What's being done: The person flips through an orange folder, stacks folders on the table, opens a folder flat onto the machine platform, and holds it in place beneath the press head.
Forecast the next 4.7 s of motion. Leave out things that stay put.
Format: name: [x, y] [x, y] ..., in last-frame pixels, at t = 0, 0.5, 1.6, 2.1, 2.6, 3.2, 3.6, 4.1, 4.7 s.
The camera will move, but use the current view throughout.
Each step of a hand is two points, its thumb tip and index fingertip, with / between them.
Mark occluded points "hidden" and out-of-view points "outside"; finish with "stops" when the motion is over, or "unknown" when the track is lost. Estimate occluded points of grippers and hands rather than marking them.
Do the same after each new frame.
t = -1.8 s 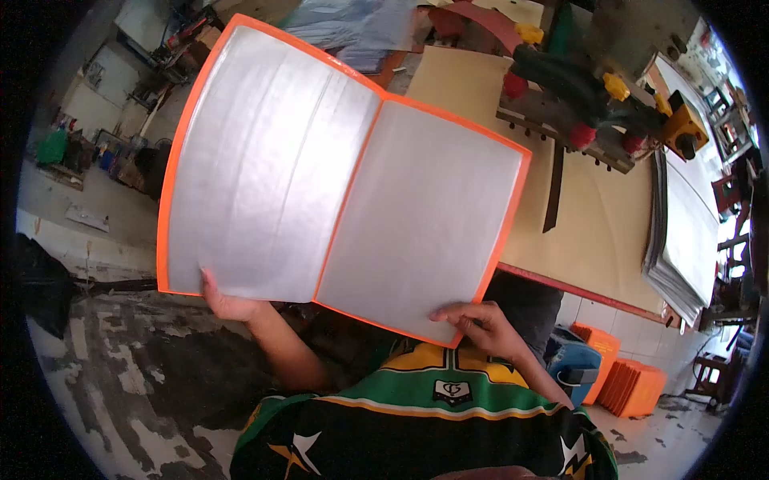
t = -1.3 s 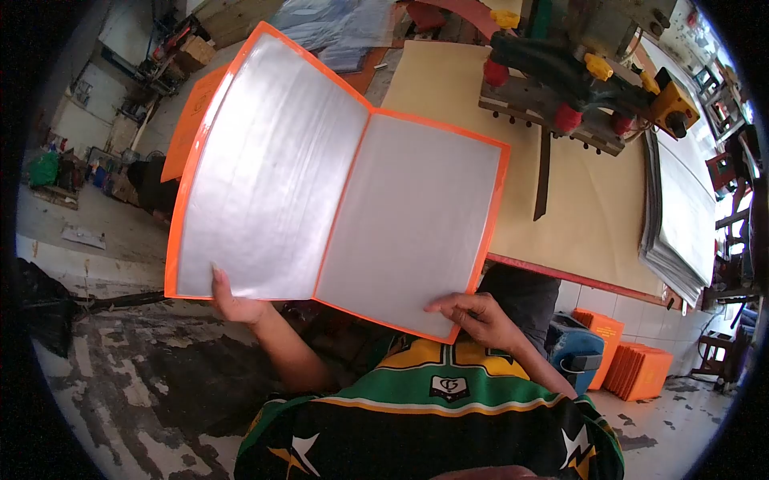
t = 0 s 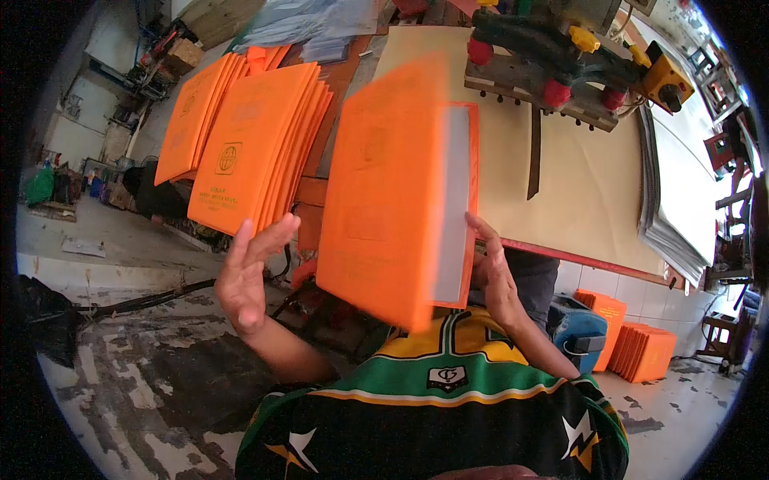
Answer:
orange folder with clear sleeves: [390, 198] [405, 204] [322, 212] [269, 138] [131, 119] [184, 121] stops
left hand: [242, 331]/[250, 211] [320, 227]/[305, 193] [197, 302]/[235, 209] [224, 232]/[236, 196] [120, 185]/[126, 170] [161, 161]/[171, 165] [197, 199]/[188, 207] [204, 210]/[200, 220] [203, 229]/[196, 233]
right hand: [495, 250]/[468, 221] [461, 270]/[481, 219] [434, 260]/[417, 217] [361, 226]/[348, 187] [443, 210]/[433, 206] [440, 212]/[430, 209] stops

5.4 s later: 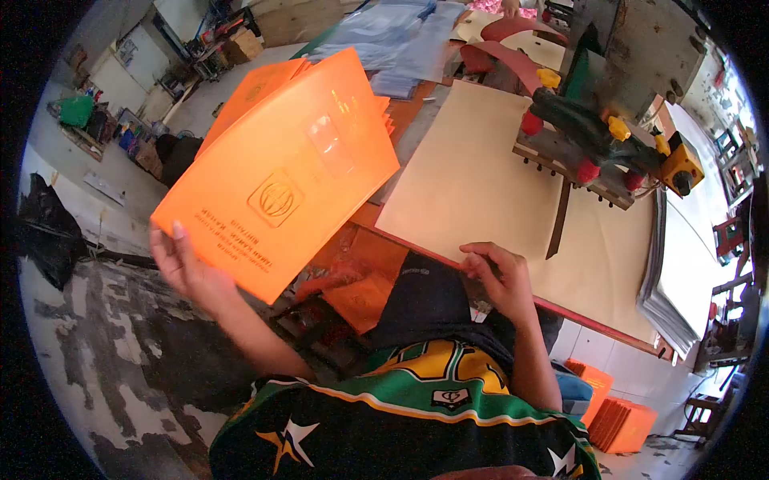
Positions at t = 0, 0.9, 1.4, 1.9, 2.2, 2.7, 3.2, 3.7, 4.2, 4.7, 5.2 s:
orange folder without sleeves: [288, 178] [490, 238] [477, 247] [482, 242] [487, 237] [503, 253] [469, 246] [440, 276] [522, 259] [544, 242] [543, 242]
left hand: [175, 228]/[165, 213] [308, 109]/[303, 92] [427, 102]/[414, 78] [445, 120]/[433, 86] [453, 116]/[440, 88] [407, 141]/[408, 111] [285, 224]/[279, 196] [243, 217]/[267, 176] [436, 165]/[435, 147] [455, 192]/[441, 148] [407, 312]/[434, 235]
right hand: [474, 258]/[466, 249] [553, 332]/[582, 288] [461, 351]/[493, 299] [461, 388]/[458, 350] [475, 379]/[474, 366] [526, 378]/[551, 311] [557, 337]/[577, 301] [517, 318]/[518, 295] [626, 319]/[620, 309] [629, 302]/[635, 289] [590, 333]/[616, 297]

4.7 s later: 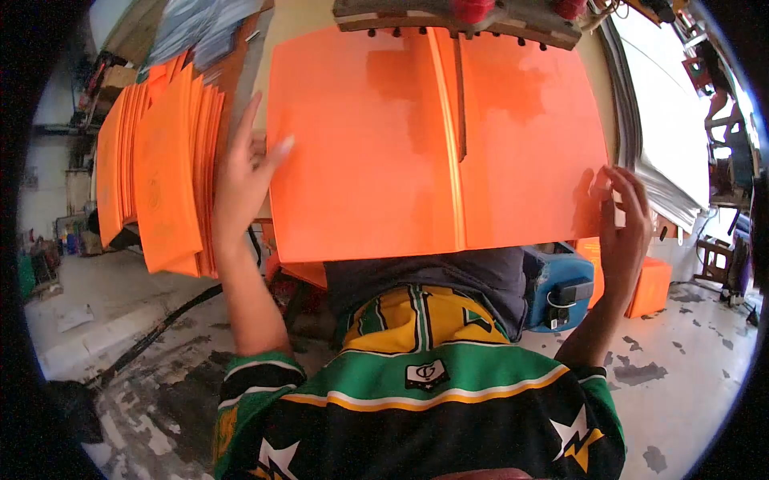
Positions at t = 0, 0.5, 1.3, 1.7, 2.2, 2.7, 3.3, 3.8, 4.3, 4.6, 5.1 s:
orange folder without sleeves: [451, 138] [448, 137] [447, 80] [448, 75] [453, 85] [455, 85] [452, 83] [454, 88] [454, 90] [461, 86] [453, 73]
left hand: [292, 137]/[258, 93] [311, 300]/[292, 202] [299, 181]/[279, 134] [296, 167]/[286, 130] [300, 167]/[288, 131] [426, 182]/[426, 127] [435, 193]/[428, 132] [428, 191]/[429, 138] [426, 189]/[428, 139] [416, 187]/[418, 143] [285, 163]/[257, 140]
right hand: [606, 190]/[611, 169] [560, 242]/[586, 184] [555, 183]/[566, 146] [557, 170]/[570, 134] [563, 171]/[574, 135] [553, 179]/[559, 142] [553, 176]/[553, 149] [564, 175]/[559, 160] [566, 174]/[559, 160] [567, 175]/[569, 153] [611, 178]/[626, 163]

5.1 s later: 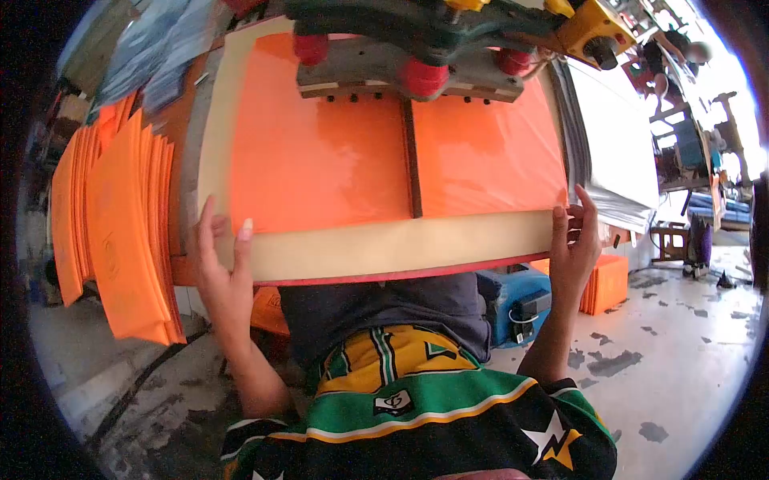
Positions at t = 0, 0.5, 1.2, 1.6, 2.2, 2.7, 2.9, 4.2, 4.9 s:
orange folder without sleeves: [408, 126] [396, 115] [381, 110] [405, 118] [419, 119] [414, 119] [416, 122] [388, 134] [407, 134]
left hand: [244, 225]/[212, 200] [238, 201]/[216, 174] [252, 217]/[236, 179] [248, 213]/[234, 176] [241, 211]/[234, 181] [245, 212]/[236, 183] [240, 209]/[235, 180] [247, 217]/[237, 186] [243, 193]/[232, 168]
right hand: [562, 207]/[576, 190] [566, 176]/[572, 157] [572, 177]/[573, 164] [582, 194]/[584, 182] [593, 201]/[597, 194] [592, 200]/[597, 190] [597, 204]/[598, 192] [573, 187]/[576, 169] [568, 176]/[566, 159]

